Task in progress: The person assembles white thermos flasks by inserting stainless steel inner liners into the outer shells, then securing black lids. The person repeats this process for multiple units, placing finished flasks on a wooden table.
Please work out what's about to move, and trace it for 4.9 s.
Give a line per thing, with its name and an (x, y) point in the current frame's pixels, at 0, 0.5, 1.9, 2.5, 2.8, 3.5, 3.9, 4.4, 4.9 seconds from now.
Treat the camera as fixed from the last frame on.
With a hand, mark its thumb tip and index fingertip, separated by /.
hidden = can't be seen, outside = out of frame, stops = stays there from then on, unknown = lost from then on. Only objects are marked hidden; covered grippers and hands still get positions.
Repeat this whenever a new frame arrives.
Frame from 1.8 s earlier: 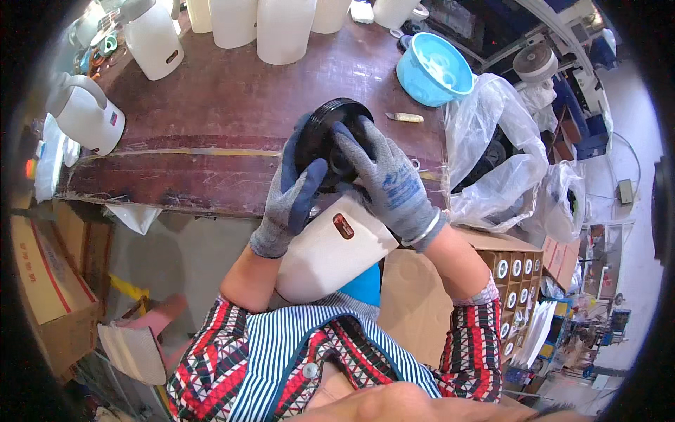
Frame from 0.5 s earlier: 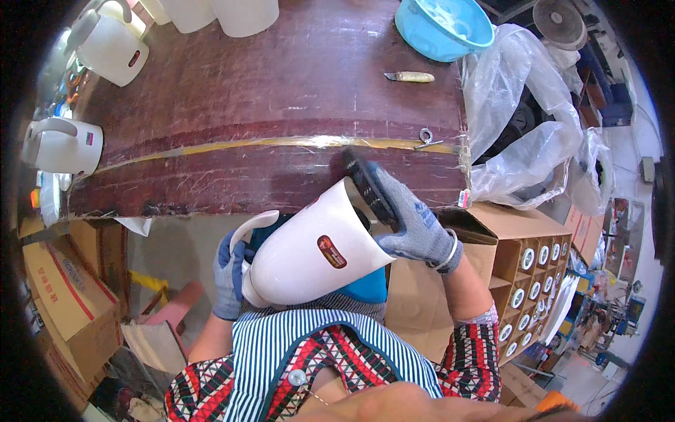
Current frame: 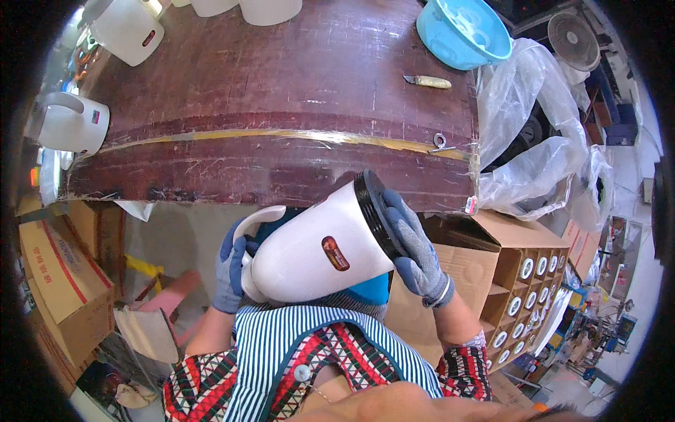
white thermos jug: (314, 249) (305, 251) (297, 312) (316, 318) (333, 314) (332, 319) (339, 303) (360, 289) (307, 289)
black round base cap: (379, 214) (377, 233) (425, 289) hidden hidden hidden hidden hidden hidden
left hand: (241, 234)/(255, 220) (234, 230)/(241, 216) (192, 283)/(187, 256) (202, 312)/(186, 280) (215, 300)/(204, 278) (199, 262)/(193, 242) (224, 287)/(208, 257) (245, 258)/(236, 240) (254, 218)/(264, 205)
right hand: (392, 266)/(386, 212) (380, 256)/(381, 185) (412, 298)/(420, 228) (411, 276)/(425, 228) (415, 292)/(429, 230) (412, 287)/(440, 232) (403, 270)/(419, 221) (414, 253)/(414, 218) (364, 350)/(342, 297)

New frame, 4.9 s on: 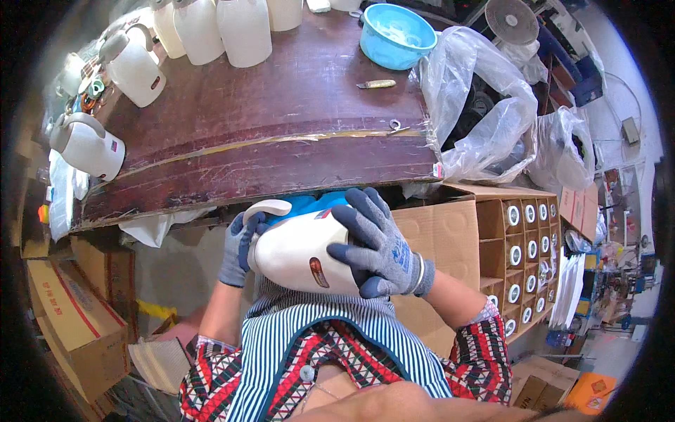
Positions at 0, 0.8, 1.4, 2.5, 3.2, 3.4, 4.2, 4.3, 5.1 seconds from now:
white thermos jug: (306, 253) (284, 244) (284, 267) (107, 148) stops
black round base cap: hidden (326, 219) (319, 238) hidden hidden hidden hidden hidden hidden
white thermos jug: (245, 30) (245, 30) (245, 30) (245, 30) (307, 90) (360, 191) (319, 221) (320, 220) (287, 208)
shiny silver inner liner: (494, 306) (494, 306) (494, 306) (494, 306) (494, 306) (494, 306) (492, 306) (508, 300) (349, 42)
small metal ring key: (395, 127) (379, 183) (317, 221) hidden (385, 121) stops
left hand: (255, 218)/(262, 210) (221, 237)/(228, 235) (238, 230)/(249, 233) (100, 109)/(104, 89) (219, 75)/(212, 59) (243, 230)/(246, 204) (301, 201)/(299, 175) (301, 198)/(299, 171) (307, 44)/(347, 50)
right hand: (363, 285)/(332, 237) (392, 203)/(379, 192) (346, 232)/(328, 234) (384, 139)/(380, 121) (352, 178)/(386, 130) (356, 252)/(369, 221) (482, 311)/(496, 291) (509, 312)/(524, 287) (413, 61)/(422, 23)

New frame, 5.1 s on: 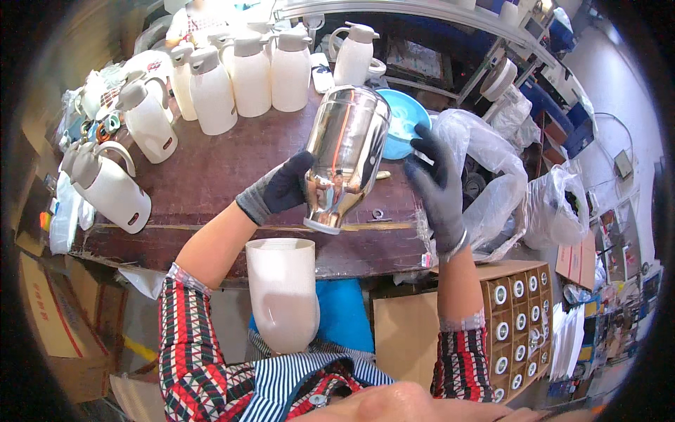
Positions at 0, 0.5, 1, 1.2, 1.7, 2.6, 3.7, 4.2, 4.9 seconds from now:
white thermos jug: (283, 293) (283, 293) (313, 317) (324, 314) (339, 322) (357, 330) (322, 350) (325, 353) (326, 360)
shiny silver inner liner: (345, 153) (304, 172) (328, 232) (357, 262) hidden hidden (335, 343) (338, 350) (336, 360)
left hand: (308, 151)/(344, 152) (272, 180)/(279, 149) (309, 293)/(289, 264) (323, 309)/(293, 257) (334, 317)/(332, 300) (328, 309)/(329, 295) (306, 313)/(308, 293) (310, 316)/(312, 301) (312, 322)/(314, 305)
right hand: (401, 171)/(413, 130) (321, 120)/(320, 109) (338, 199)/(351, 168) (368, 252)/(382, 214) (393, 282)/(397, 261) (401, 335)/(395, 302) (360, 364)/(322, 345) (353, 379)/(324, 336) (352, 368)/(318, 347)

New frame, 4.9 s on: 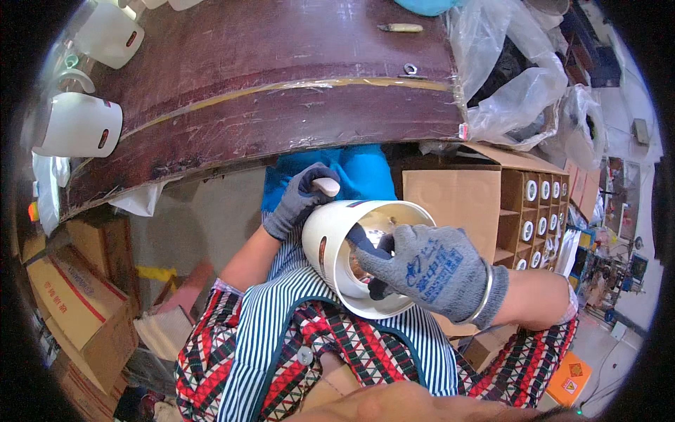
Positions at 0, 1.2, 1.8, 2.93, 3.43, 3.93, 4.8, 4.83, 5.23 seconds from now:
white thermos jug: (359, 253) (380, 147) (343, 165) stops
shiny silver inner liner: (373, 255) (344, 172) (344, 153) (344, 153) (344, 153) hidden hidden hidden hidden
black round base cap: hidden hidden (396, 96) (337, 3) (400, 51) (354, 131) (348, 129) stops
left hand: (333, 202)/(335, 179) (329, 178)/(332, 158) (344, 41)/(345, 38) (336, 11)/outside (347, 103)/(375, 45) (317, 137)/(339, 111) (332, 166)/(338, 116) (329, 159)/(333, 103) (317, 129)/(334, 97)
right hand: (395, 267)/(355, 242) (494, 83)/(497, 67) (446, 78)/(449, 51) (344, 21)/outside (424, 73)/(417, 30) (399, 165)/(382, 116) (389, 172)/(364, 123) (390, 171)/(363, 120) (389, 155)/(361, 113)

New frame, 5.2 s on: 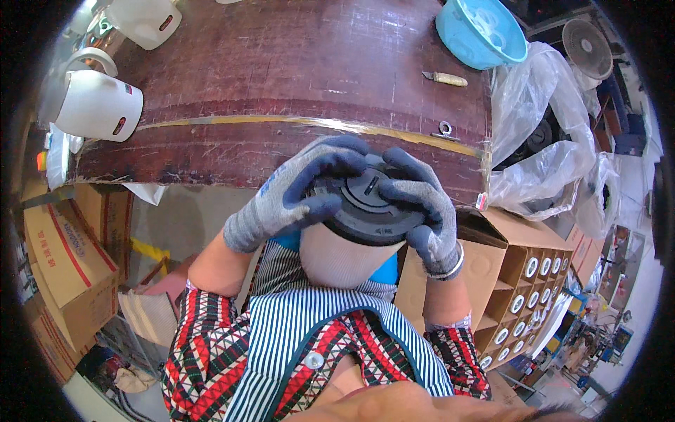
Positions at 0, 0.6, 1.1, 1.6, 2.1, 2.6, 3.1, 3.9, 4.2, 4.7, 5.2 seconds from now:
white thermos jug: (348, 253) (348, 253) (348, 253) (350, 203) (353, 248) (336, 302) (347, 319) (304, 291) (352, 280) (347, 262) (288, 236)
black round base cap: (369, 196) (375, 206) (366, 198) (377, 189) (365, 196) (386, 295) (395, 313) (366, 294) (361, 276) (353, 249) (346, 226)
small metal ring key: (445, 130) (445, 130) (445, 130) (445, 130) (445, 130) (445, 130) (445, 130) (445, 130) (445, 130) (445, 130) (418, 159)
left hand: (337, 208)/(362, 159) (362, 257)/(371, 206) (323, 143)/(346, 131) (367, 130)/(389, 133) (396, 175)/(418, 155) (379, 247)/(393, 239) (293, 251)/(288, 228) (242, 223)/(247, 207) (271, 247)/(262, 226) (262, 216)/(261, 207) (213, 217)/(218, 212)
right hand: (402, 241)/(386, 184) (424, 251)/(392, 214) (387, 295)/(384, 232) (371, 307)/(336, 249) (381, 294)/(326, 221) (368, 399)/(332, 371) (396, 361)/(404, 313) (363, 335)/(356, 292) (393, 288)/(416, 241) (400, 267)/(415, 219) (419, 198)/(423, 164)

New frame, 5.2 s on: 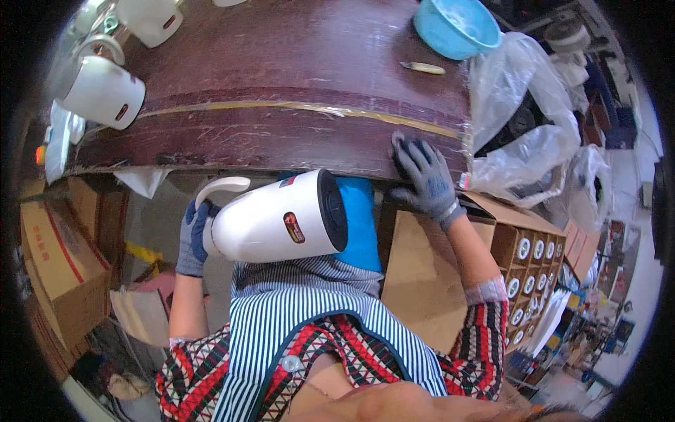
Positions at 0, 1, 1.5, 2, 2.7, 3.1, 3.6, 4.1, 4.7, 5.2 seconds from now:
white thermos jug: (276, 219) (257, 215) (121, 109) (103, 74) stops
white thermos jug: outside outside outside outside outside (350, 179) (316, 216) (344, 216) (319, 208) (319, 208)
shiny silver inner liner: (512, 287) hidden hidden hidden hidden hidden (513, 287) (547, 286) (348, 31) (349, 41)
left hand: (204, 202)/(209, 198) (168, 225)/(152, 199) (107, 67)/(115, 54) outside outside (198, 210)/(204, 177) (292, 205)/(278, 201) (312, 194)/(326, 155) (298, 30)/(346, 22) (344, 88)/(311, 2)
right hand: (403, 179)/(404, 144) (353, 211)/(352, 199) (427, 137)/(424, 125) (428, 145)/(434, 124) (389, 143)/(417, 114) (362, 274)/(386, 241) (514, 280)/(528, 271) (557, 292)/(572, 270) (414, 126)/(433, 80) (386, 15)/outside

